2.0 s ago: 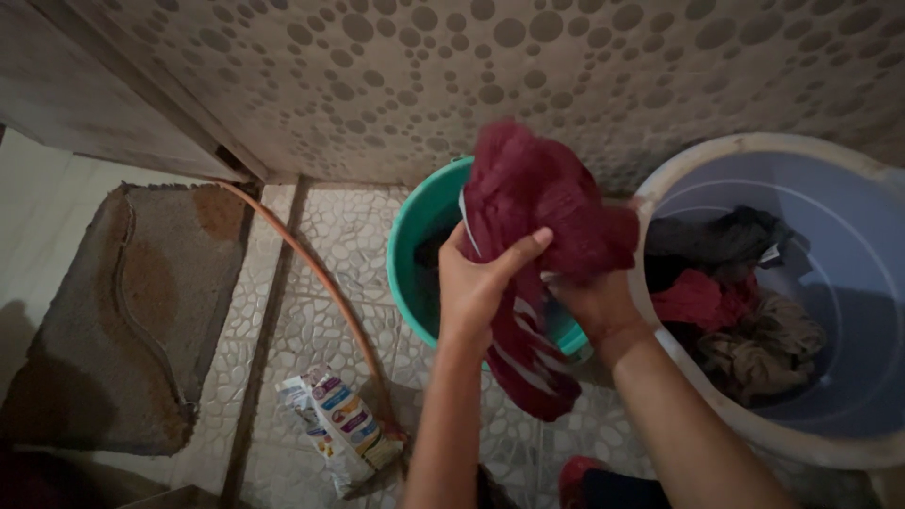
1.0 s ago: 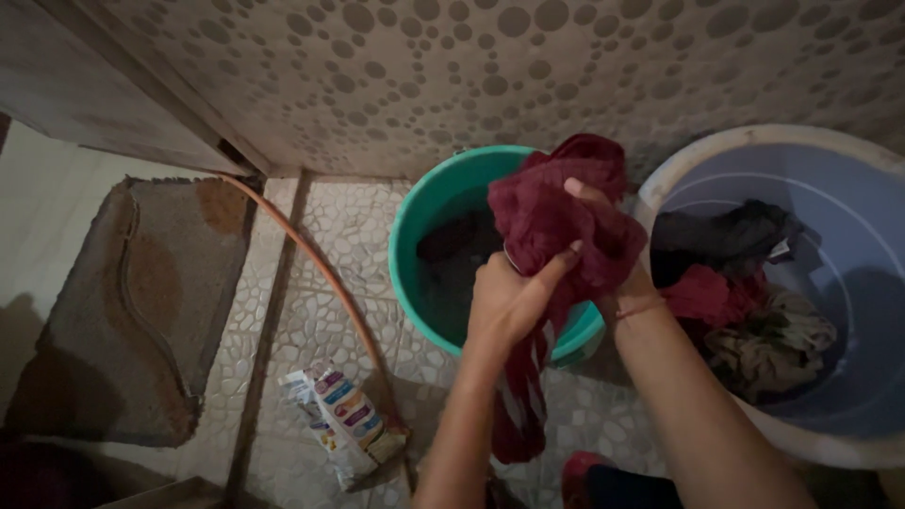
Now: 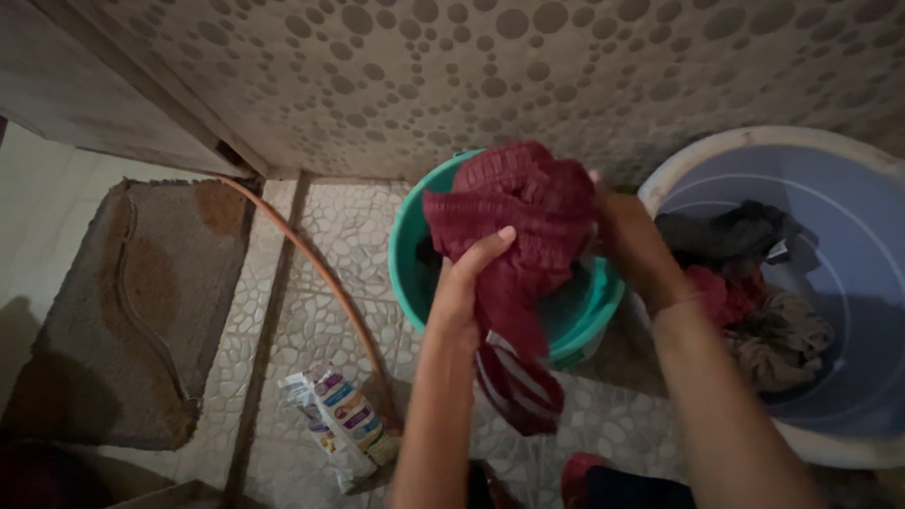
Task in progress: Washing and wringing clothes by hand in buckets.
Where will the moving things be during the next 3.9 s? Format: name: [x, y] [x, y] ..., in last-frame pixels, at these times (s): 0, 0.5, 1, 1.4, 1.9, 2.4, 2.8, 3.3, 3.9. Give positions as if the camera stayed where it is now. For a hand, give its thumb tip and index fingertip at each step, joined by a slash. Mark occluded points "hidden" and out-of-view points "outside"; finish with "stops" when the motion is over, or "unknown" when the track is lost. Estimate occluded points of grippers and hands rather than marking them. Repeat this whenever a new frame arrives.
maroon garment with white stripes: [518, 247] [537, 247] [511, 245] [510, 259] [503, 274] [541, 282] [542, 260] [542, 261] [534, 293]
left hand: [502, 236]/[499, 209] [512, 241]/[529, 232] [478, 215]/[482, 206] [479, 223]/[450, 253] [492, 227]/[507, 239] [514, 235]/[542, 236] [575, 266]/[560, 255] [575, 273]/[533, 283] [526, 247]/[547, 257]
right hand: [613, 162]/[554, 178] [618, 204]/[580, 177] [582, 191]/[582, 149] [533, 208]/[559, 178] [521, 241]/[509, 203] [623, 195]/[578, 127] [568, 196]/[577, 202] [575, 199]/[579, 213] [570, 217]/[555, 153]

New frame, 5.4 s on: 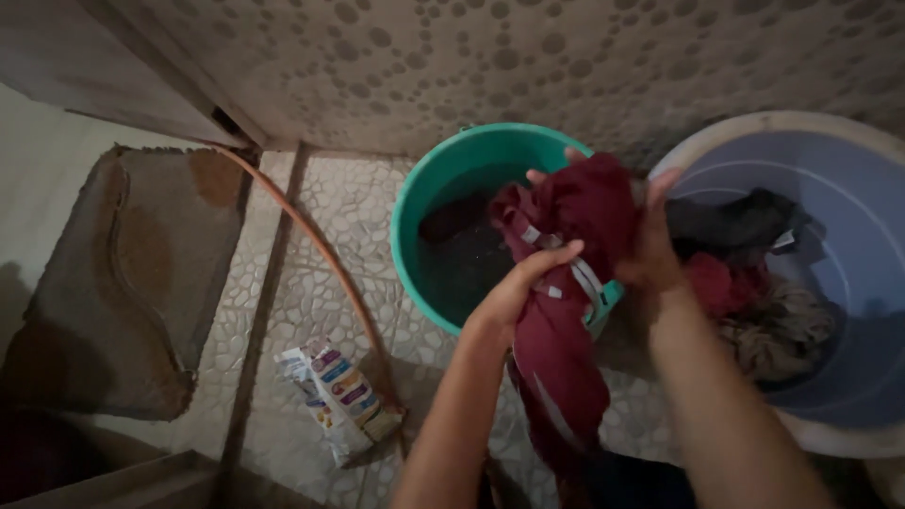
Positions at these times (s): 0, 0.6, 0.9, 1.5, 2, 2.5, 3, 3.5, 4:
maroon garment with white stripes: [561, 276] [569, 264] [567, 264] [565, 269] [571, 284] [586, 266] [572, 267] [564, 273] [579, 291]
left hand: [570, 251]/[588, 255] [555, 241]/[571, 243] [543, 254]/[556, 240] [588, 246]/[575, 257] [564, 228]/[592, 233] [582, 223]/[582, 239] [555, 223]/[555, 275] [583, 239]/[568, 238] [589, 250]/[590, 232]
right hand: [675, 165]/[569, 153] [591, 172]/[567, 167] [581, 172]/[570, 177] [599, 163]/[573, 161] [688, 172]/[572, 145] [608, 149]/[578, 158] [616, 150]/[604, 165] [609, 157]/[593, 159] [688, 159]/[578, 135]

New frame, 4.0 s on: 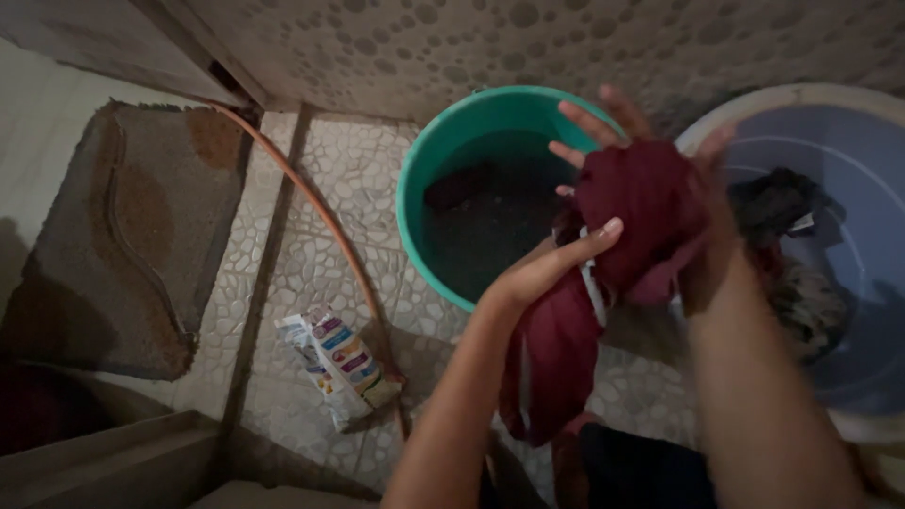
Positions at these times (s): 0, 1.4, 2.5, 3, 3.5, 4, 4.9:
maroon garment with white stripes: [597, 269] [577, 239] [579, 261] [569, 228] [567, 225] [567, 244] [576, 254]
left hand: [611, 225]/[608, 206] [585, 189]/[540, 210] [574, 195]/[598, 214] [588, 239]/[552, 199] [581, 232]/[535, 194] [593, 222]/[548, 210] [607, 279]/[595, 226]
right hand: [735, 125]/[607, 96] [623, 131]/[614, 145] [674, 161]/[595, 93] [554, 157]/[587, 142] [574, 135]/[602, 132] [620, 101]/[596, 107] [594, 160]/[590, 129]

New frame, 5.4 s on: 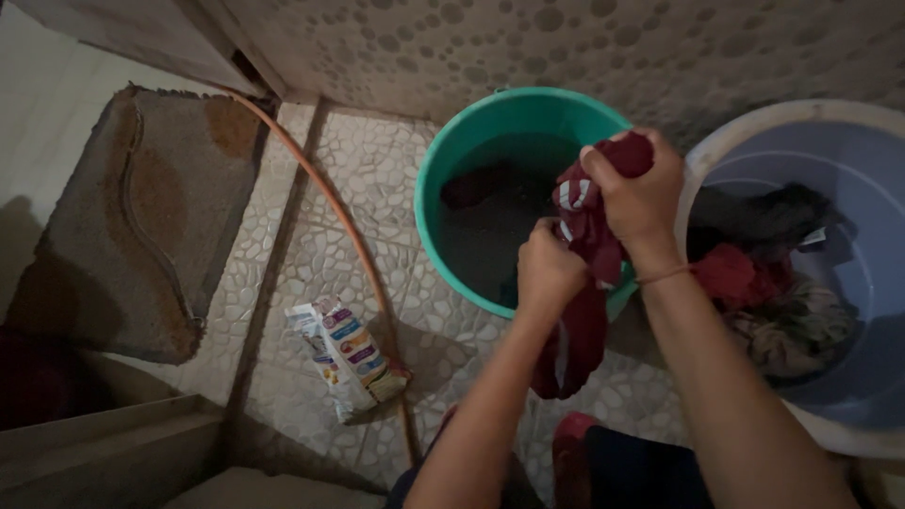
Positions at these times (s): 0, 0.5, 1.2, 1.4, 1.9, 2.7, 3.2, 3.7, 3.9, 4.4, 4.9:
maroon garment with white stripes: [587, 250] [588, 247] [606, 253] [599, 261] [610, 275] [588, 262] [591, 260] [564, 220] [523, 195] [529, 189] [604, 169]
left hand: [570, 250]/[558, 222] [566, 249]/[555, 219] [652, 275]/[584, 209] [606, 234]/[591, 223] [582, 248]/[601, 244] [553, 239]/[555, 232] [556, 233]/[560, 218] [572, 200]/[571, 189] [510, 171]/[495, 154] [481, 179]/[512, 154] [531, 163]/[549, 259]
right hand: [586, 153]/[612, 146] [601, 145]/[625, 144] [635, 146]/[634, 144] [639, 129]/[624, 130] [757, 157]/[674, 134] [636, 136]/[639, 157] [649, 126]/[640, 136] [680, 135]/[646, 150] [682, 145]/[663, 169] [620, 167]/[585, 157] [694, 139]/[660, 121]

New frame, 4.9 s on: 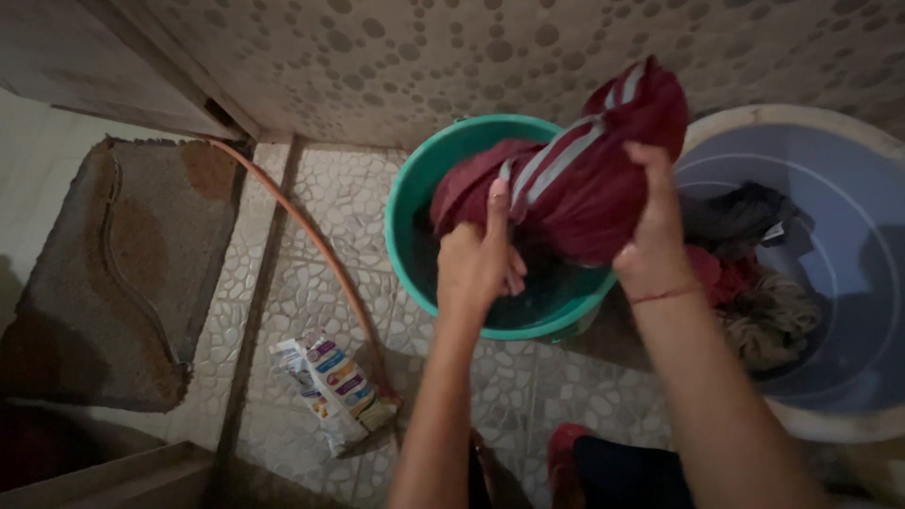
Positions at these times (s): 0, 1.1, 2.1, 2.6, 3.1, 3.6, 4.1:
maroon garment with white stripes: [559, 181] [555, 210] [571, 156] [578, 171] [586, 161] [547, 170] [586, 144]
left hand: [489, 180]/[517, 270] [525, 221]/[506, 182] [586, 259]/[527, 164] [554, 205]/[535, 170] [567, 224]/[530, 160] [459, 190]/[500, 151] [472, 207]/[513, 293]
right hand: [637, 147]/[606, 133] [636, 134]/[575, 128] [620, 131]/[592, 103] [612, 189]/[625, 101] [595, 187]/[621, 100] [512, 251]/[540, 123] [549, 190]/[608, 99]

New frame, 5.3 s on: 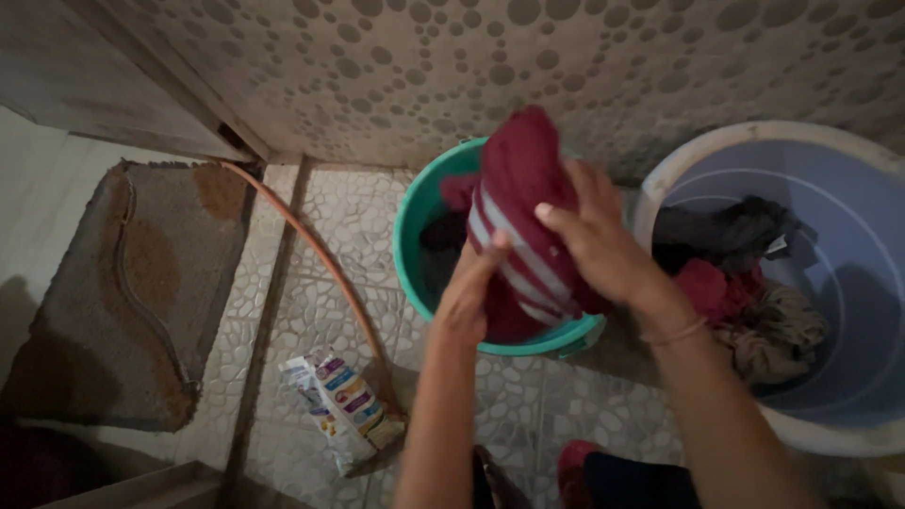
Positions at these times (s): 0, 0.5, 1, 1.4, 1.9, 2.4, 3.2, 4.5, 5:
maroon garment with white stripes: [526, 233] [538, 241] [566, 260] [579, 278] [562, 271] [584, 291] [557, 276] [563, 267] [563, 281]
left hand: [487, 229]/[494, 198] [490, 234]/[516, 212] [501, 232]/[532, 225] [548, 253]/[528, 245] [547, 265]/[538, 242] [557, 264]/[577, 262] [526, 256]/[518, 239] [541, 267]/[549, 255] [533, 284]/[554, 283]
right hand: [549, 208]/[563, 159] [643, 171]/[587, 171] [607, 178]/[577, 177] [574, 200]/[593, 178] [572, 180]/[564, 159] [583, 197]/[555, 187] [498, 186]/[521, 183] [485, 181]/[497, 195] [544, 180]/[523, 190]

